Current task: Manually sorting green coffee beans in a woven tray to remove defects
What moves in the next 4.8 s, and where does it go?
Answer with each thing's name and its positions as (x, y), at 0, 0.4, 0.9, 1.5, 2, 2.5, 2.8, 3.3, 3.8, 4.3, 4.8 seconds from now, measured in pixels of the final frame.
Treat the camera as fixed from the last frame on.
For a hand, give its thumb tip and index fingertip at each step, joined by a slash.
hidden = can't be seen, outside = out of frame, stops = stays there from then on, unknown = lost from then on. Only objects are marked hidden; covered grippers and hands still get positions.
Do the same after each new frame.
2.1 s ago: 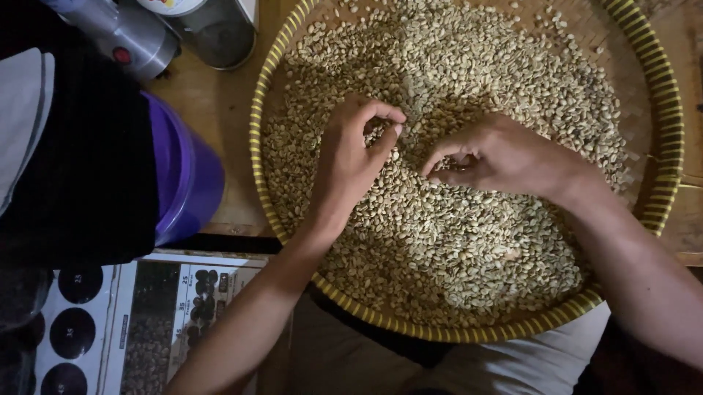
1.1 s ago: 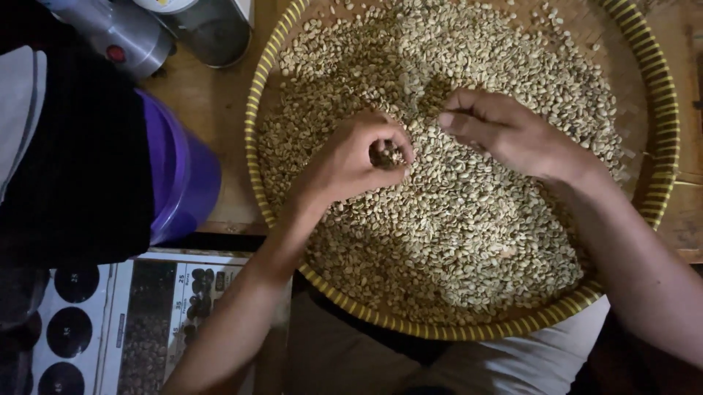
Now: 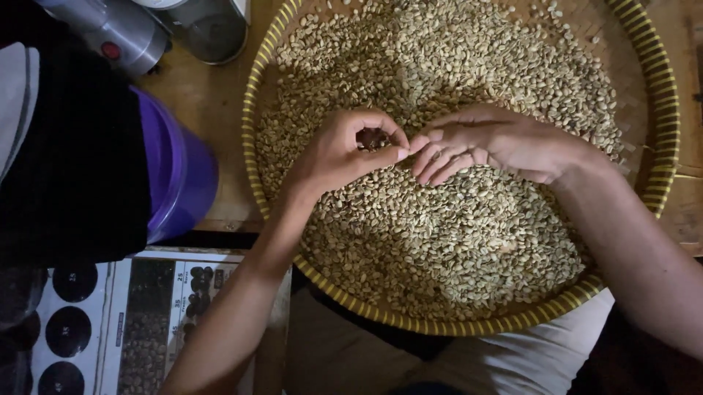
left hand: (401, 157)/(404, 147) (402, 155)/(399, 138) (388, 136)/(390, 127) (390, 143)/(395, 131) (390, 143)/(395, 130) (389, 126)/(391, 117) (396, 133)/(395, 123) (396, 145)/(393, 125) (385, 137)/(389, 125) stops
right hand: (437, 133)/(410, 154) (458, 126)/(421, 124) (429, 156)/(415, 144) (427, 179)/(408, 166) (428, 170)/(421, 168) (483, 67)/(493, 97) (492, 64)/(473, 52) (438, 148)/(428, 148) (418, 161)/(402, 158) (412, 171)/(399, 160) (418, 164)/(405, 153)

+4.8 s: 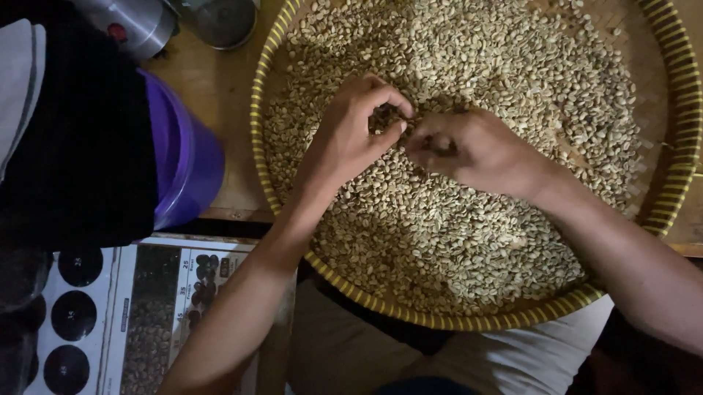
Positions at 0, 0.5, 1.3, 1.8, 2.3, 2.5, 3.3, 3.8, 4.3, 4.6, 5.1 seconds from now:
green coffee bean: hidden (425, 130) (438, 115) (436, 114) (423, 123) (422, 127) hidden hidden hidden hidden hidden
left hand: (400, 127)/(404, 113) (401, 124)/(399, 113) (405, 163)/(406, 152) (410, 154)/(408, 146) (420, 133)/(410, 120) (421, 135)/(407, 119) (409, 139)/(407, 133) (398, 116)/(403, 108) (395, 117)/(401, 110) (393, 111)/(392, 106) (393, 120)/(392, 112)
right hand: (428, 157)/(415, 146) (446, 123)/(432, 133) (452, 108)/(435, 118) (452, 113)/(435, 115) (438, 131)/(431, 134) (438, 133)/(432, 137) (440, 151)/(435, 150) (470, 87)/(439, 86) (445, 120)/(434, 117) (437, 144)/(418, 132) (432, 150)/(420, 142)

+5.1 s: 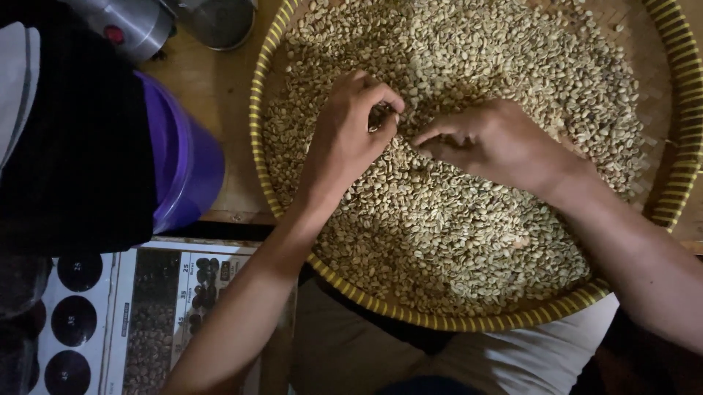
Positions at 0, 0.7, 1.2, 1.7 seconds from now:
left hand: (393, 118)/(393, 110) (400, 127)/(402, 121) (409, 141)/(410, 133) (413, 138)/(416, 130)
right hand: (434, 149)/(421, 140) (449, 125)/(434, 111) (450, 131)/(436, 128) (459, 122)/(442, 120)

